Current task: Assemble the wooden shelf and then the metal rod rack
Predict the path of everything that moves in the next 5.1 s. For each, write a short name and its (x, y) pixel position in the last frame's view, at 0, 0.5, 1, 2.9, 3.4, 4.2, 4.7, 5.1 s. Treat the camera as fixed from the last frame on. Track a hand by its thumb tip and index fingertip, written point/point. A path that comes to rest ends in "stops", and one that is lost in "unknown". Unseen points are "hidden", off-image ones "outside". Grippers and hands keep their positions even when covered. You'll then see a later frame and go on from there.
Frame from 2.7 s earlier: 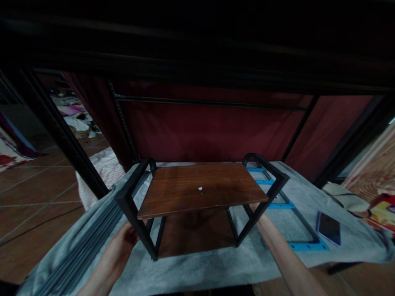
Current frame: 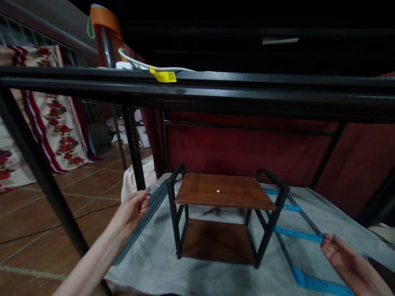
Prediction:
two-tier wooden shelf with black frame: (221, 214) (221, 214) (221, 214) outside outside outside outside outside
left hand: (150, 194)/(146, 195) (151, 186)/(148, 179) (150, 174)/(154, 171) unknown
right hand: (332, 243)/(335, 237) (354, 228)/(360, 219) (332, 197)/(333, 193) outside outside outside outside outside

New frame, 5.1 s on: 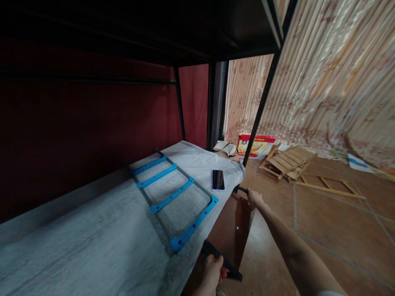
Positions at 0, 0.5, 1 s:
right hand: (247, 196)/(246, 192) (253, 199)/(252, 189) (253, 201)/(255, 190)

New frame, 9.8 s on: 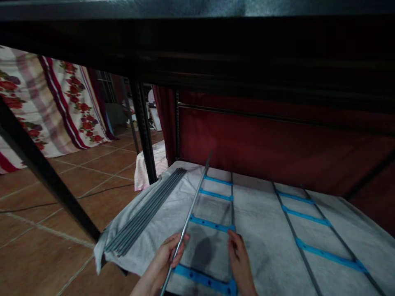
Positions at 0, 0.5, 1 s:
gray metal rod: (190, 214) (246, 229) (261, 224)
left hand: (184, 234)/(188, 238) (222, 290)/(225, 289) (223, 269)/(227, 270)
right hand: (231, 242)/(229, 233) (242, 216)/(243, 221) (255, 216)/(258, 227)

